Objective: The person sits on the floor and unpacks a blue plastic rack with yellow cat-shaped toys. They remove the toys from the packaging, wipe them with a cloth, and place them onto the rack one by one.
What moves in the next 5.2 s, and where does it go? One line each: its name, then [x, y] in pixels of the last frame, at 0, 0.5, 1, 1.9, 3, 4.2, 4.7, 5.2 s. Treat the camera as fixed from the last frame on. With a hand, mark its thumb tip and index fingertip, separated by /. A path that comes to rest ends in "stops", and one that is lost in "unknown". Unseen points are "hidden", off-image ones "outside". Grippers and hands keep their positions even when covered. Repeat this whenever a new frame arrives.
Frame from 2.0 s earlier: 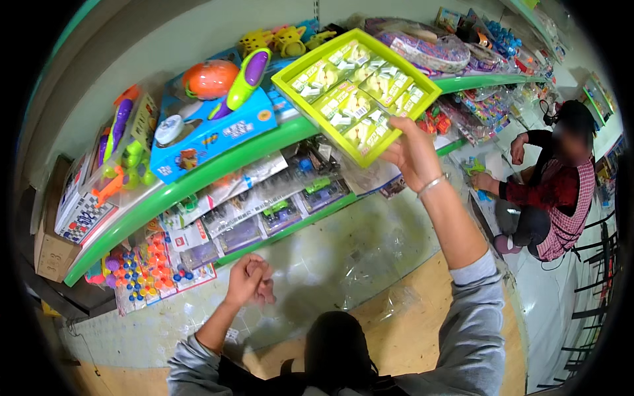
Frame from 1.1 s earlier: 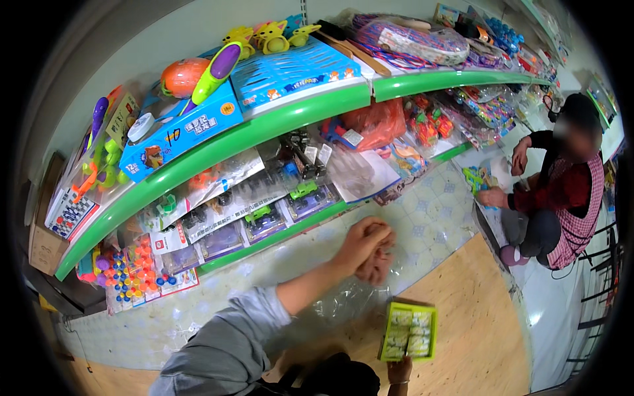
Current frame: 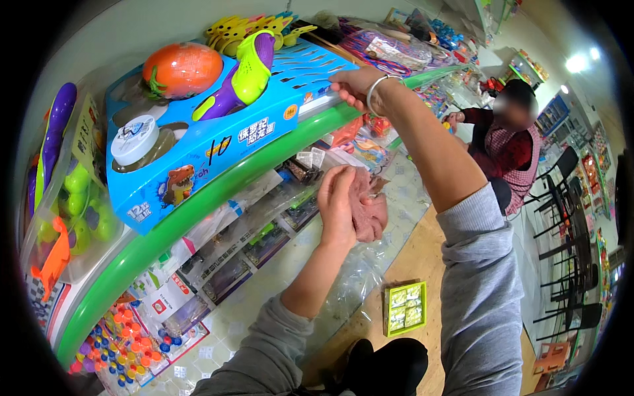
pink cloth: [367, 205] [371, 205] [364, 207] [360, 188] [347, 270] [409, 257] [320, 52] [233, 55]
blue slotted toy rack: [309, 69] [306, 66] [307, 59] [374, 123] [393, 247] [381, 270] stops
left hand: [348, 169]/[352, 169] [349, 165]/[355, 167] [344, 165]/[350, 167] [335, 152]/[325, 123] [358, 241]/[357, 236] [417, 250]/[417, 218] [211, 178]/[204, 126] [227, 165]/[223, 129]
right hand: [326, 71]/[332, 87] [314, 80]/[327, 94] [323, 66]/[330, 84] [424, 144]/[416, 136] [414, 283]/[417, 271] [411, 265]/[416, 218] [331, 43]/[321, 31] [234, 65]/[229, 63]

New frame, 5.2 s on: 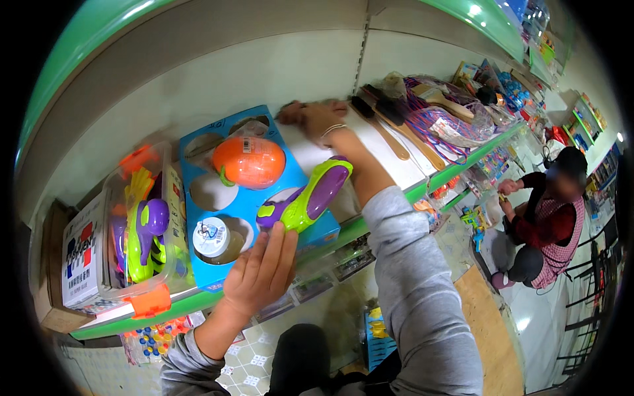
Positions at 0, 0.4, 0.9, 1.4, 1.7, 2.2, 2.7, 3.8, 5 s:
pink cloth: [302, 112] [334, 117] [340, 120] [349, 127] [438, 182] [370, 181] [389, 169] [345, 186] [320, 181]
left hand: [287, 255]/[287, 232] [283, 253]/[282, 229] [286, 256]/[284, 233] [286, 255]/[285, 229] [286, 250]/[289, 225] [285, 250]/[289, 224] [283, 252]/[282, 226] [272, 248]/[268, 221] [305, 271]/[291, 238]
right hand: [303, 124]/[299, 118] [346, 139]/[339, 131] [352, 137]/[353, 136] [363, 144]/[357, 142] [448, 165]/[442, 172] [370, 176]/[363, 169] [395, 160]/[388, 156] [320, 202]/[317, 190] [310, 206]/[308, 189]

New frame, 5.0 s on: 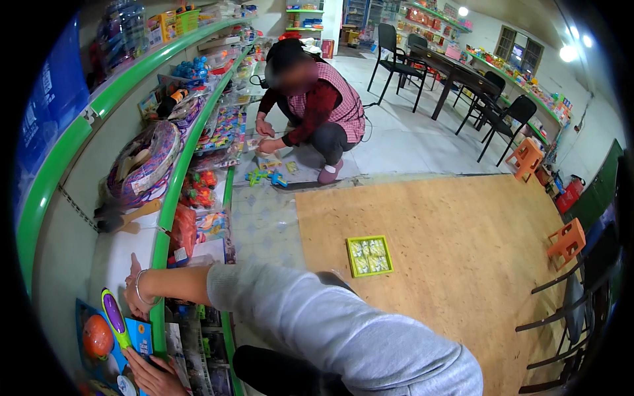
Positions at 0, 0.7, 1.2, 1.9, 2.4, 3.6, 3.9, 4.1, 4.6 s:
pink cloth: [134, 297] [100, 291] [100, 232] [94, 256] [113, 245] [141, 302] [113, 247] [103, 234] [98, 295]
wooden brush with black bristles: [134, 213] [134, 213] [134, 213] [134, 213] [157, 193] hidden hidden hidden [315, 266]
right hand: [147, 315]/[137, 308] [109, 306]/[103, 306] [102, 240]/[101, 236] [97, 264]/[96, 262] [119, 244]/[114, 248] [145, 297]/[137, 296] [114, 245]/[110, 244] [104, 238]/[105, 236] [115, 314]/[104, 307]

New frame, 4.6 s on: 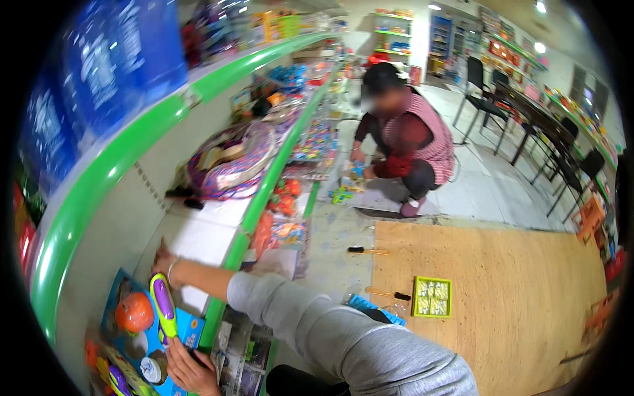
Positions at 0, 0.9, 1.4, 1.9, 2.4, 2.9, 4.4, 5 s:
pink cloth: [158, 265] [176, 234] [188, 216] [155, 253] [193, 270] [211, 248] [216, 270] [202, 270]
left hand: [196, 350]/[174, 338] [198, 348]/[178, 335] [203, 348]/[188, 334] stops
right hand: [171, 289]/[161, 278] [225, 243]/[214, 231] [192, 222]/[189, 221] [161, 260]/[155, 259] [194, 279]/[185, 277] [200, 245]/[196, 246] [221, 267]/[219, 271] [204, 277]/[201, 278]

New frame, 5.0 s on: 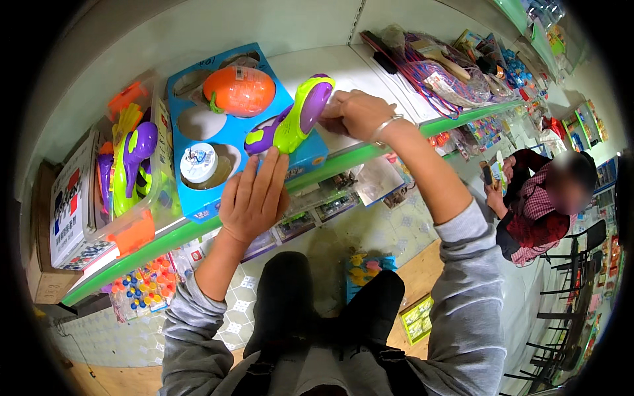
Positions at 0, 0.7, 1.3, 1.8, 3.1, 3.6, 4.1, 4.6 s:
pink cloth: [334, 114] [313, 50] [382, 126] [360, 269] [479, 359] [465, 289] [364, 266] [348, 262]
left hand: [274, 182]/[278, 156] [271, 187]/[272, 163] [270, 169]/[262, 140] [293, 188]/[265, 144] [493, 344]/[492, 342] [487, 292]/[488, 289] [350, 245]/[370, 247] [343, 229]/[342, 236]
right hand: [331, 122]/[324, 119] [316, 55]/[309, 51] [380, 138]/[371, 130] [359, 259]/[355, 263] [476, 365]/[483, 359] [420, 340]/[418, 336] [391, 304]/[388, 304] [345, 329]/[347, 333]

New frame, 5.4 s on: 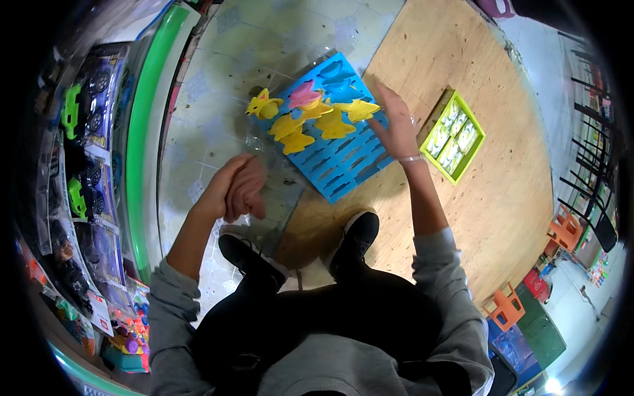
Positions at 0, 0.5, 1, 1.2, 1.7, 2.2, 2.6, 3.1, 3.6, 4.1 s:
pink cloth: [247, 190] [265, 137] [272, 162] stops
blue slotted toy rack: [330, 129] [321, 142] [325, 148] [335, 149] stops
yellow cat-shaped toy: [357, 109] [357, 109] [353, 140] [362, 148] [378, 142] [413, 177] [408, 183] stops
blue cat-shaped toy: [339, 81] [339, 81] [339, 81] [339, 81] [339, 81] [339, 81] [339, 81] [401, 157] [412, 163] [412, 163]
pink cat-shaped toy: [304, 95] [304, 95] [304, 95] [304, 95] [304, 95] [304, 95] [304, 95] [304, 95] [304, 95] [345, 119]
left hand: [243, 157]/[255, 162] [263, 111]/[259, 104] [317, 178]/[318, 160] [321, 177]/[326, 160] [321, 170]/[328, 158] [319, 168]/[324, 157] [318, 171]/[323, 157] [317, 169]/[324, 156] [321, 170]/[326, 155] [323, 169]/[326, 157]
right hand: [374, 117]/[375, 95] [371, 153]/[382, 130] [363, 147]/[354, 128] [372, 155]/[363, 141] [378, 145]/[380, 135] [423, 175]/[417, 170] [414, 154]/[428, 136] [394, 162]/[392, 149] [382, 150]/[386, 118] [352, 130]/[342, 116]

